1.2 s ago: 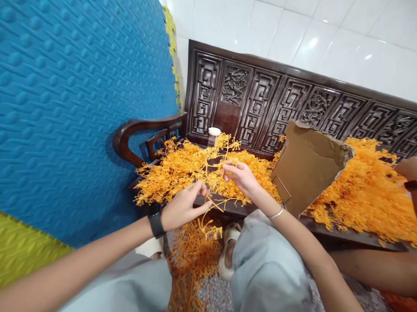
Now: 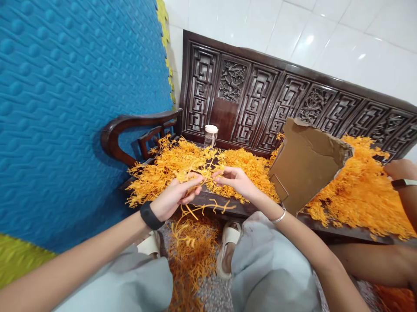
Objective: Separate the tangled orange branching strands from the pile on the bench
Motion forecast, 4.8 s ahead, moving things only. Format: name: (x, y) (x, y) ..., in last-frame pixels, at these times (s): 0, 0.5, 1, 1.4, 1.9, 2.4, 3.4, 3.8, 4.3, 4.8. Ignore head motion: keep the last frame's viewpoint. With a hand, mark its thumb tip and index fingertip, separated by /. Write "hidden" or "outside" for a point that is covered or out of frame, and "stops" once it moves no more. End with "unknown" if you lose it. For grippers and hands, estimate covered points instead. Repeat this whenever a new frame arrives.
orange branching strand: (201, 179) (199, 184) (200, 180) (197, 178) (178, 187) (178, 184) (192, 188) (176, 191) (176, 188) (168, 186)
left hand: (205, 179)/(204, 185) (208, 185)/(210, 190) (208, 179)/(211, 182) (204, 178)/(205, 181) (186, 187)/(189, 188) (186, 184)/(189, 185) (202, 191)/(202, 197) (188, 194)/(185, 203) (184, 189)/(177, 202) (174, 187)/(169, 196)
right hand: (214, 181)/(212, 178) (219, 178)/(217, 179) (217, 169)/(215, 172) (217, 164)/(214, 166) (233, 170)/(231, 170) (220, 179)/(213, 176) (226, 180)/(223, 185) (246, 170)/(244, 177) (220, 177)/(219, 179) (217, 178)/(215, 171)

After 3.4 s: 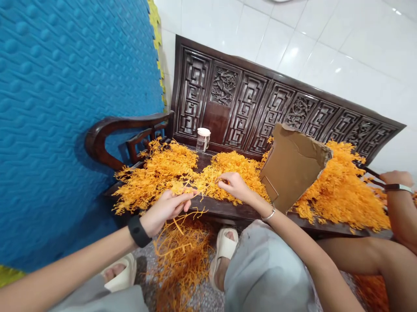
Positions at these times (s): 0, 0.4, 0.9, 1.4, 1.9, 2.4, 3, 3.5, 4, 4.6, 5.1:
orange branching strand: (186, 192) (170, 195) (170, 191) (161, 190) (166, 191) (163, 192) (167, 192) (168, 191) (166, 191) (169, 188) (174, 187)
left hand: (196, 194)/(196, 200) (182, 197)/(179, 206) (177, 193)/(171, 206) (167, 191)/(162, 200) (165, 193)/(158, 203) (162, 194)/(168, 195) (167, 193)/(172, 196) (168, 193)/(172, 197) (167, 193)/(170, 197) (176, 189)/(173, 197) (181, 191)/(176, 200)
right hand: (219, 183)/(217, 187) (239, 172)/(237, 179) (213, 180)/(212, 181) (210, 181)/(208, 174) (204, 187)/(202, 181) (204, 190)/(201, 185) (207, 187)/(203, 184) (208, 187)/(202, 185) (207, 187)/(203, 182) (209, 165)/(200, 173) (205, 184)/(205, 183)

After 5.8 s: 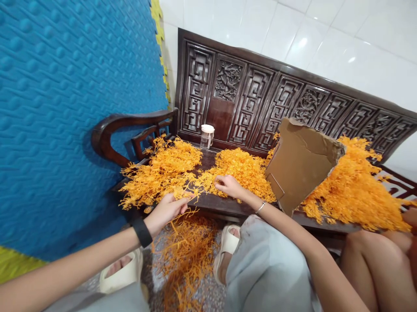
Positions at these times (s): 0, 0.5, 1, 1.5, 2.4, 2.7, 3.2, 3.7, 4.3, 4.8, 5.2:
orange branching strand: (184, 195) (180, 196) (168, 205) (174, 202) (177, 205) (182, 202) (182, 195) (179, 196) (177, 201) (178, 203) (180, 200)
left hand: (193, 198)/(185, 212) (190, 203)/(190, 211) (176, 208)/(174, 217) (181, 206)/(173, 220) (181, 209)/(170, 225) (187, 207)/(176, 224) (190, 198)/(181, 213) (187, 200)/(178, 215) (186, 203)/(176, 219) (184, 206)/(182, 215) (186, 204)/(184, 213)
right hand: (216, 185)/(214, 186) (226, 172)/(225, 176) (237, 177)/(234, 174) (256, 154)/(255, 153) (258, 155)/(255, 153) (254, 157)/(250, 154) (231, 160)/(225, 166) (214, 180)/(213, 184) (214, 183)/(214, 185) (253, 155)/(252, 157) (258, 153)/(258, 153)

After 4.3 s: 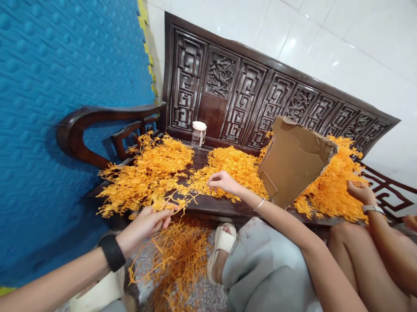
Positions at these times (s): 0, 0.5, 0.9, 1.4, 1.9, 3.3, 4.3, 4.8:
orange branching strand: (168, 206) (169, 209) (171, 205) (175, 204) (177, 203) (186, 202) (182, 207) (180, 209)
left hand: (178, 208)/(167, 226) (176, 212)/(173, 222) (178, 209)/(176, 219) (182, 208)/(171, 225) (183, 209)/(173, 224) (190, 205)/(192, 210) unknown
right hand: (208, 185)/(208, 186) (248, 154)/(246, 157) (252, 152)/(252, 152) (248, 151)/(246, 150) (251, 150)/(247, 149) (211, 174)/(210, 177) (253, 151)/(252, 151) (249, 160)/(247, 159)

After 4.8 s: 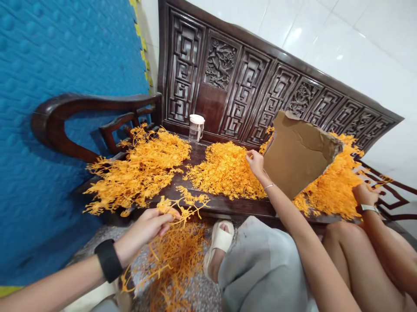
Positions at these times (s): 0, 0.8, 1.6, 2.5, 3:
orange branching strand: (173, 209) (171, 210) (167, 209) (173, 204) (181, 198)
left hand: (180, 214)/(180, 220) (173, 216)/(178, 219) (172, 216)/(172, 220) (181, 213)/(171, 230) (194, 200)/(192, 203)
right hand: (248, 157)/(246, 156) (243, 157)/(241, 156) (199, 200)/(199, 199) (205, 181)/(207, 185) (206, 168)/(208, 172)

